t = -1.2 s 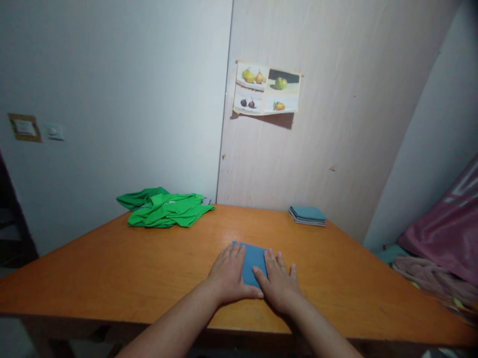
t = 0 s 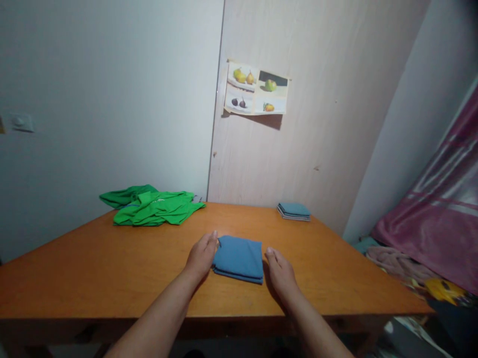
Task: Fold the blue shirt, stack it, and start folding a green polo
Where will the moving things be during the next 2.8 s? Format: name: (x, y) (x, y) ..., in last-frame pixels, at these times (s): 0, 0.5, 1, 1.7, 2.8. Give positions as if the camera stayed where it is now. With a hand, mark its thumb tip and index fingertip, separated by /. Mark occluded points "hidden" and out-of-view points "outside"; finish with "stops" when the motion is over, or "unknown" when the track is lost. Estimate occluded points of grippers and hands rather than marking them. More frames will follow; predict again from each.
blue shirt: (239, 259) (239, 259) (238, 260) (236, 258) (249, 252)
left hand: (217, 233)/(219, 245) (211, 230)/(216, 240) (214, 231)/(219, 243) (212, 231)/(219, 241) (238, 274)/(242, 270)
right hand: (270, 250)/(262, 252) (266, 255)/(265, 250) (260, 263)/(260, 251) (247, 261)/(244, 260) unknown

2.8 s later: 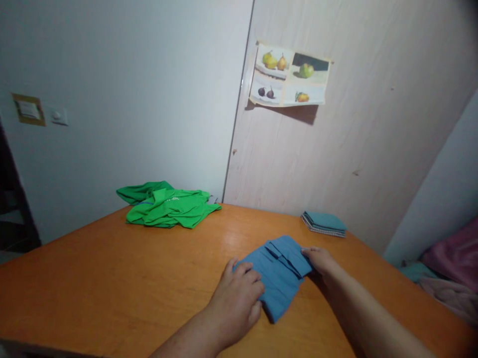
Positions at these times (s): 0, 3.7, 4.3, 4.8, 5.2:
blue shirt: (274, 275) (288, 269) (275, 254) stops
left hand: (260, 306)/(265, 300) (220, 243)/(219, 236) (237, 248)/(234, 237) (223, 234)/(228, 225) (225, 235)/(232, 227)

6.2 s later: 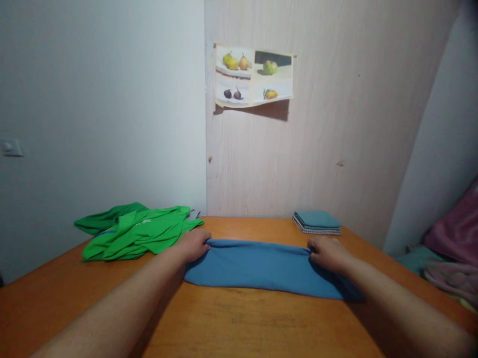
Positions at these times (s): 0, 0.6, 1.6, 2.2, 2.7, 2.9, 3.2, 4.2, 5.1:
blue shirt: (264, 266) (264, 278) (268, 315) (268, 321) (263, 314) (266, 315) (268, 324) (267, 332) (270, 331)
left hand: (208, 248)/(207, 247) (187, 281)/(190, 287) outside/(167, 353) outside/(175, 336) (169, 346)/(177, 321) (168, 350)/(168, 326) (163, 357)/(154, 341) outside outside
right hand: (315, 255)/(312, 253) (355, 300)/(342, 281) outside outside/(398, 346) outside/(371, 327) outside/(388, 348) outside outside outside

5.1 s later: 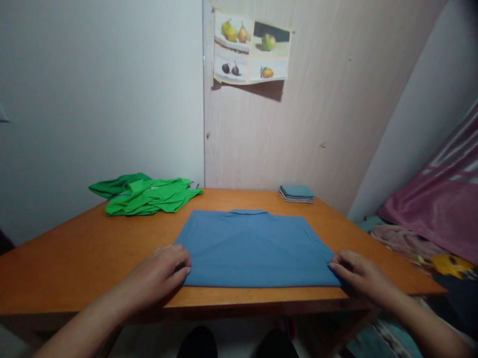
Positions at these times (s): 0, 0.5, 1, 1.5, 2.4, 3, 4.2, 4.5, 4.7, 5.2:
blue shirt: (254, 250) (253, 250) (252, 247) (251, 241) (250, 224) (249, 227) (253, 226) (254, 225) (255, 227) (250, 226)
left hand: (189, 267)/(185, 273) (177, 284)/(183, 275) (184, 278)/(181, 276) (180, 259)/(180, 261) (203, 204)/(198, 207) (198, 207)/(195, 210) (222, 216)/(215, 210) (223, 219)/(211, 210) (222, 219)/(211, 211) (256, 220)/(249, 208)
right hand: (332, 264)/(336, 269) (339, 286)/(330, 271) (336, 275)/(330, 269) unknown

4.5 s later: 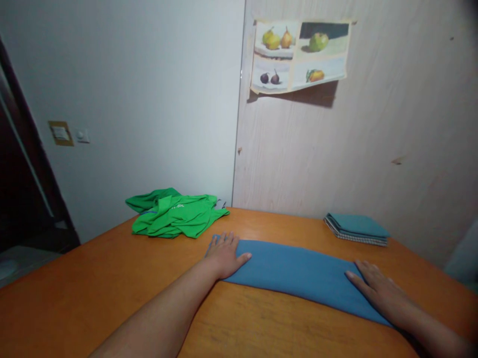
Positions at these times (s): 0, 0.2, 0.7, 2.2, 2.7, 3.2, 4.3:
left hand: (252, 256)/(239, 238) (251, 255)/(238, 238) (302, 269)/(288, 244) (302, 279)/(287, 252) unknown

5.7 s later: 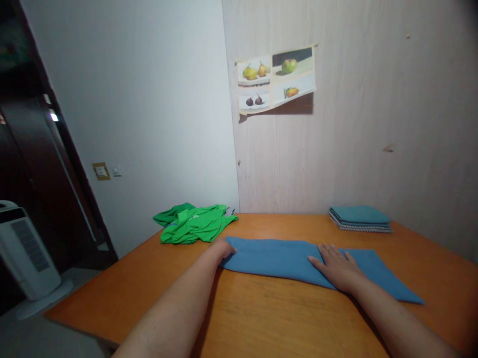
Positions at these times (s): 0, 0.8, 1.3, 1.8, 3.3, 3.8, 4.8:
blue shirt: (302, 261) (313, 262) (320, 263) (318, 262) stops
right hand: (310, 258)/(319, 246) (309, 257)/(318, 246) (308, 256)/(318, 245) (308, 255)/(317, 245) (309, 257)/(318, 245) (316, 255)/(325, 245) (367, 262)/(387, 273)

